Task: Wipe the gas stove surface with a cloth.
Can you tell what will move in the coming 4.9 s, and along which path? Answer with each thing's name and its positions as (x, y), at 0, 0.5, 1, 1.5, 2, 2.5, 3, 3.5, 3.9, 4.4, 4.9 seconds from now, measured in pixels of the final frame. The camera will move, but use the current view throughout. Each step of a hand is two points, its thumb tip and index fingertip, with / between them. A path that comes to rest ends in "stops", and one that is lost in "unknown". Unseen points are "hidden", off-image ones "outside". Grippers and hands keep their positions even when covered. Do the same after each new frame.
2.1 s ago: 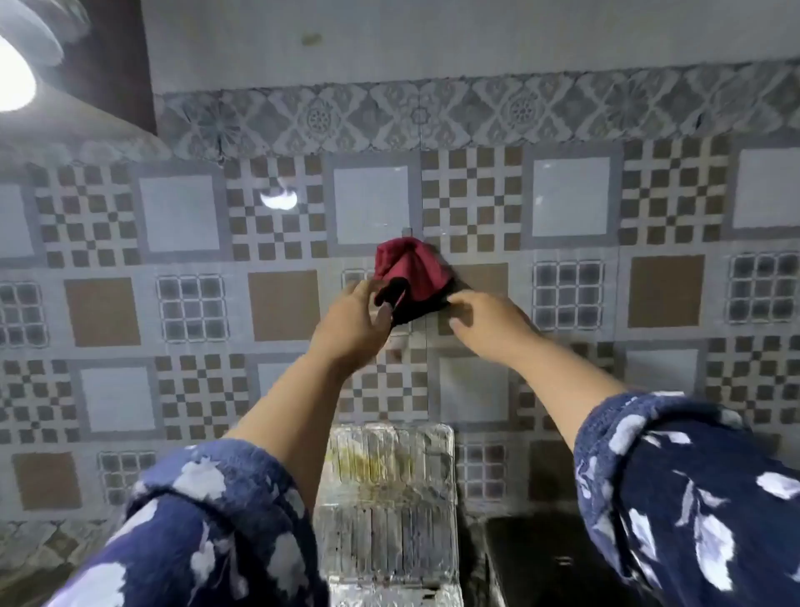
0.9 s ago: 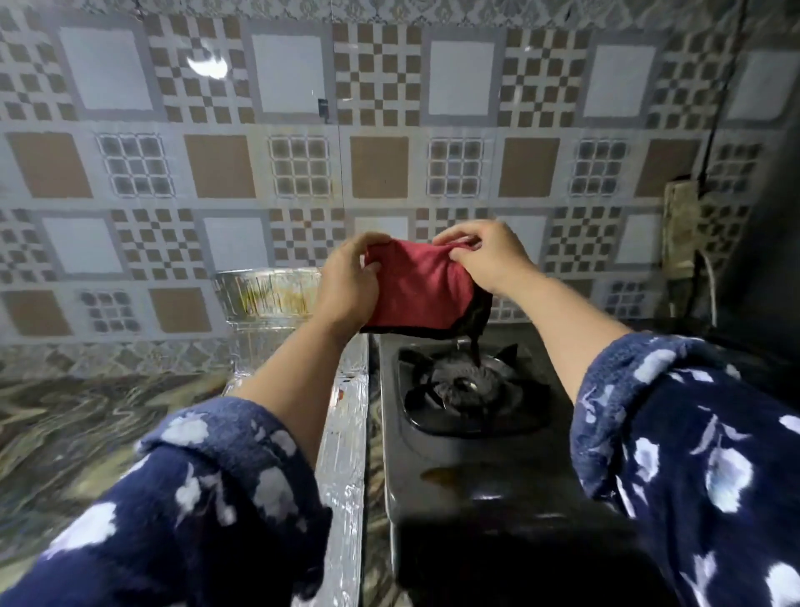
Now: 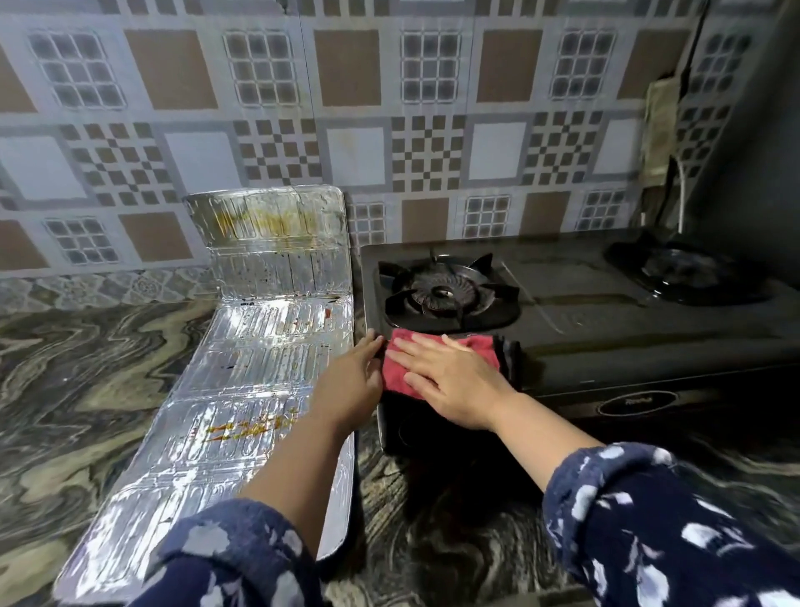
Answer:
red cloth with black trim: (444, 363) (448, 361) (476, 355) (579, 337) (666, 336) (776, 325) outside (702, 330) (650, 315) (567, 258) (576, 235)
left hand: (381, 362)/(383, 334) (381, 359)/(383, 330) (412, 358)/(412, 333) (480, 351)/(473, 332) (602, 342)/(593, 326) (682, 331)/(655, 306) (684, 332)/(655, 304) (622, 318)/(617, 300) (580, 295)/(575, 286) (547, 252)/(546, 242) (536, 240)/(533, 226)
right hand: (406, 373)/(386, 346) (404, 367)/(398, 336) (436, 362)/(430, 331) (532, 328)/(536, 306) (623, 332)/(621, 304) (735, 313)/(750, 297) (769, 302)/(784, 288) (659, 321)/(666, 298) (603, 307)/(607, 282) (544, 250)/(557, 238) (559, 226)/(587, 225)

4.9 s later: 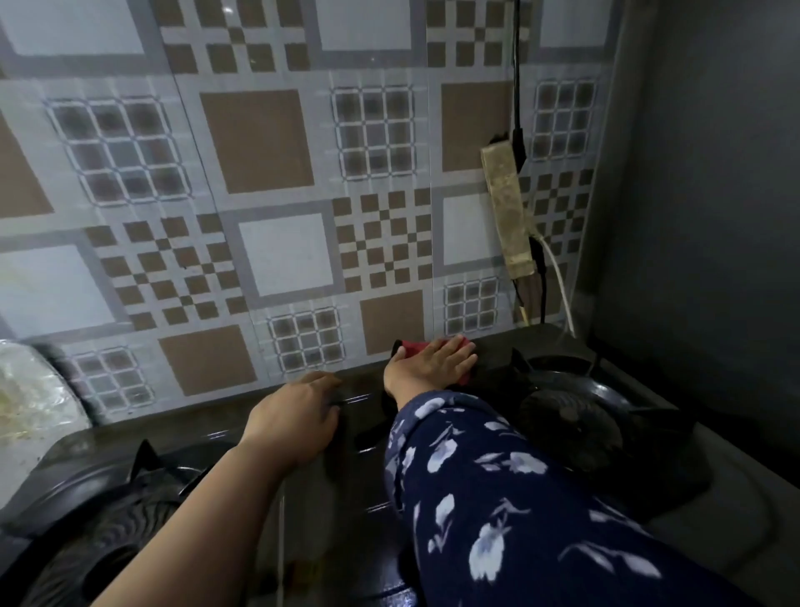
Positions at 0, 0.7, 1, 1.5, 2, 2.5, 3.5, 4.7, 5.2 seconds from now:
red cloth with black trim: (431, 357) (382, 490) outside (336, 501) (348, 388) (392, 371) (504, 335) (276, 408) (140, 427)
left hand: (341, 399)/(344, 367) (266, 513)/(275, 485) (220, 600)/(253, 545) (241, 515)/(263, 459) (286, 401)/(291, 370) (329, 398)/(331, 358) (401, 383)/(403, 354) (158, 447)/(145, 417) (77, 498)/(35, 490)
right hand: (403, 349)/(446, 338) (305, 508)/(332, 446) outside/(282, 561) (254, 552)/(278, 479) (307, 405)/(303, 375) (386, 390)/(378, 356) (497, 348)/(501, 324) (248, 443)/(247, 407) (120, 459)/(125, 418)

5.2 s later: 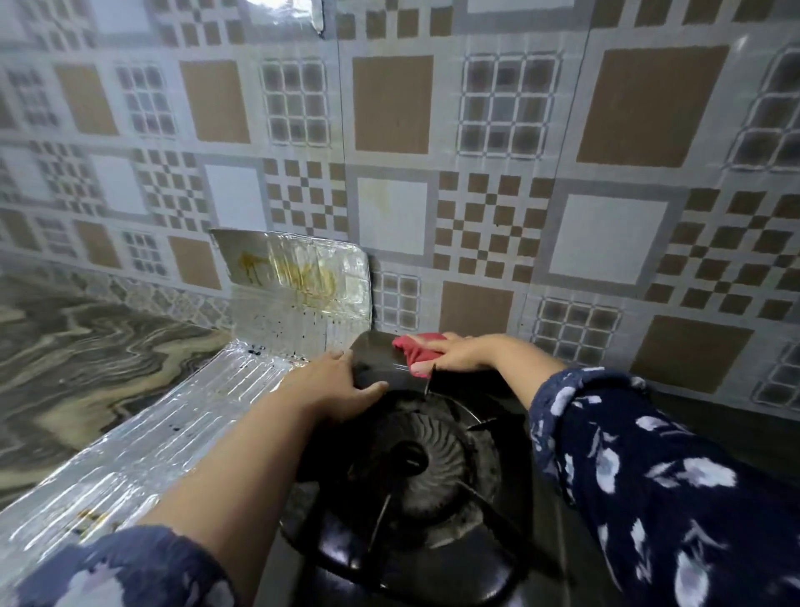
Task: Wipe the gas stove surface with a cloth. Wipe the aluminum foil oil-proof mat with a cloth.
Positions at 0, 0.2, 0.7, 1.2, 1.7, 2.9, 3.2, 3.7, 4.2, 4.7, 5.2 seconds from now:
red cloth with black trim: (422, 349) (375, 343) (430, 351) (586, 443) outside outside outside outside (6, 556) (104, 474) outside
aluminum foil oil-proof mat: (231, 394) (231, 394) (231, 394) (231, 394) (231, 394) (231, 394) (231, 394) (240, 420) (265, 408) (288, 399) (247, 416)
left hand: (386, 384)/(355, 362) (385, 386)/(358, 371) (390, 377)/(364, 350) (472, 448)/(451, 407) outside/(432, 550) outside outside outside outside outside outside
right hand: (409, 368)/(410, 336) (363, 359)/(361, 329) (430, 365)/(429, 350) (547, 458)/(560, 421) outside/(550, 601) outside outside outside outside (70, 481)/(104, 447) outside

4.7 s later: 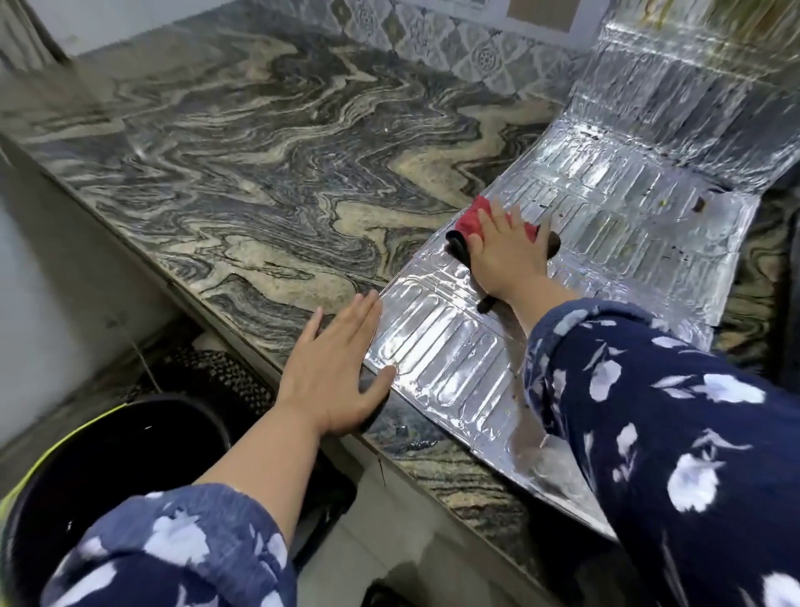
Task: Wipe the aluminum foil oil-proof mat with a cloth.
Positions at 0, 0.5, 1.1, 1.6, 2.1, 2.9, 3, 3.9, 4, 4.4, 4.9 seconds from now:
red cloth with black trim: (494, 235) (467, 355) (563, 275) (561, 381) (637, 285) (592, 373) (592, 383) (687, 249) (679, 241) (545, 277) (555, 213)
aluminum foil oil-proof mat: (631, 200) (614, 208) (625, 206) (618, 206) (613, 206) (577, 263) (577, 268) (560, 286) (556, 284) (573, 281) (571, 294)
left hand: (393, 362)/(380, 293) (392, 365)/(380, 294) (391, 362)/(380, 293) (389, 365)/(378, 298) (389, 362)/(378, 300) (456, 309)/(440, 248) (461, 293)/(448, 239) (445, 257)/(444, 222) stops
right hand: (473, 234)/(482, 208) (443, 372)/(435, 322) (541, 274)/(551, 247) (542, 387)/(546, 340) (614, 281)/(620, 253) (565, 372)/(569, 332) (558, 384)/(571, 338) (646, 241)/(667, 222) (641, 231)/(662, 210) (502, 273)/(511, 241) (520, 212)/(532, 187)

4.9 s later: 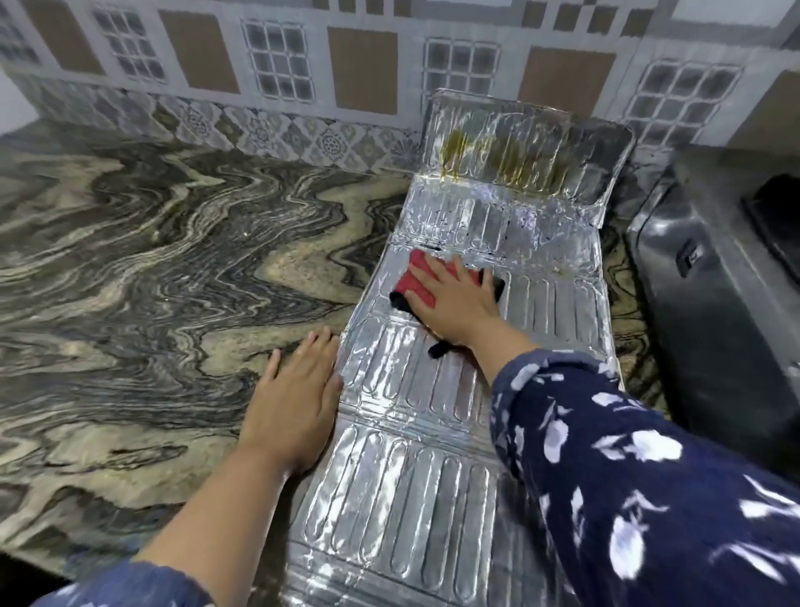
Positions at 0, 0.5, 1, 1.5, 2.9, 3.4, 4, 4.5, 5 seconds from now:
red cloth with black trim: (440, 283) (399, 313) (387, 399) (383, 465) (403, 433) (412, 384) (499, 346) (507, 380) (515, 407)
aluminum foil oil-proof mat: (481, 340) (479, 346) (492, 366) (481, 416) (470, 466) (477, 442) (460, 433) (450, 438) (486, 456)
left hand: (335, 373)/(334, 324) (337, 369)/(334, 324) (319, 422)/(328, 360) (307, 470)/(314, 393) (278, 518)/(291, 433) (332, 390)/(341, 345) (328, 390)/(341, 345) (296, 412)/(318, 359) (401, 375)/(384, 335)
right hand: (407, 291)/(411, 261) (366, 317)/(363, 286) (341, 422)/(335, 376) (347, 502)/(329, 426) (352, 463)/(359, 387) (376, 396)/(370, 346) (471, 337)/(476, 298) (473, 380)/(484, 332) (473, 422)/(482, 355)

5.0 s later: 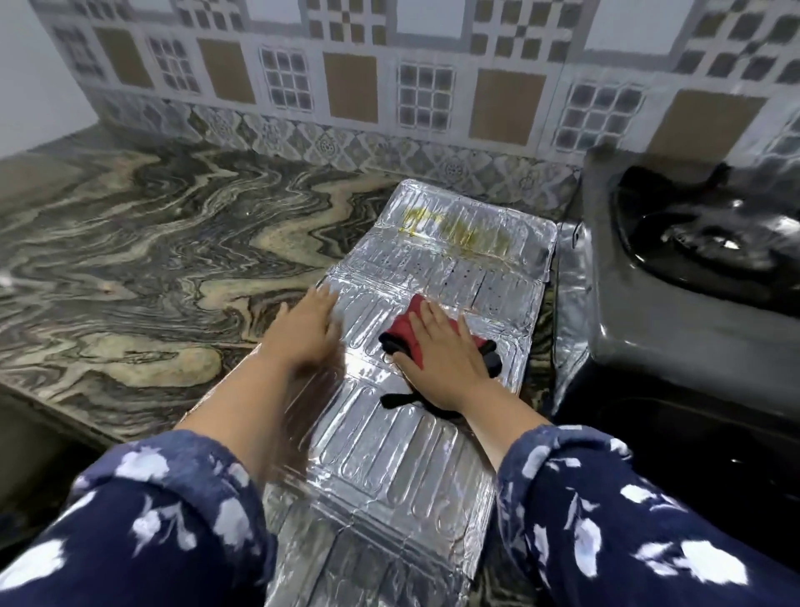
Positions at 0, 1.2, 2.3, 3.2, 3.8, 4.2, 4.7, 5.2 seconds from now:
red cloth with black trim: (431, 344) (393, 247) (402, 270) (422, 254) (482, 268) (402, 302) (478, 267) (435, 313)
aluminum foil oil-proof mat: (406, 382) (381, 388) (369, 400) (377, 409) (382, 432) (327, 457) (329, 467) (326, 460)
left hand: (343, 312)/(336, 286) (330, 273)/(345, 253) (313, 278)/(334, 259) (344, 253)/(355, 234) (341, 256)/(355, 236) (304, 273)/(319, 253) stops
right hand: (393, 349)/(412, 305) (372, 242)/(371, 224) (377, 268)/(385, 249) (389, 251)/(403, 227) (464, 247)/(472, 237) (359, 307)/(356, 280) (444, 262)/(449, 245) (411, 291)/(407, 278)

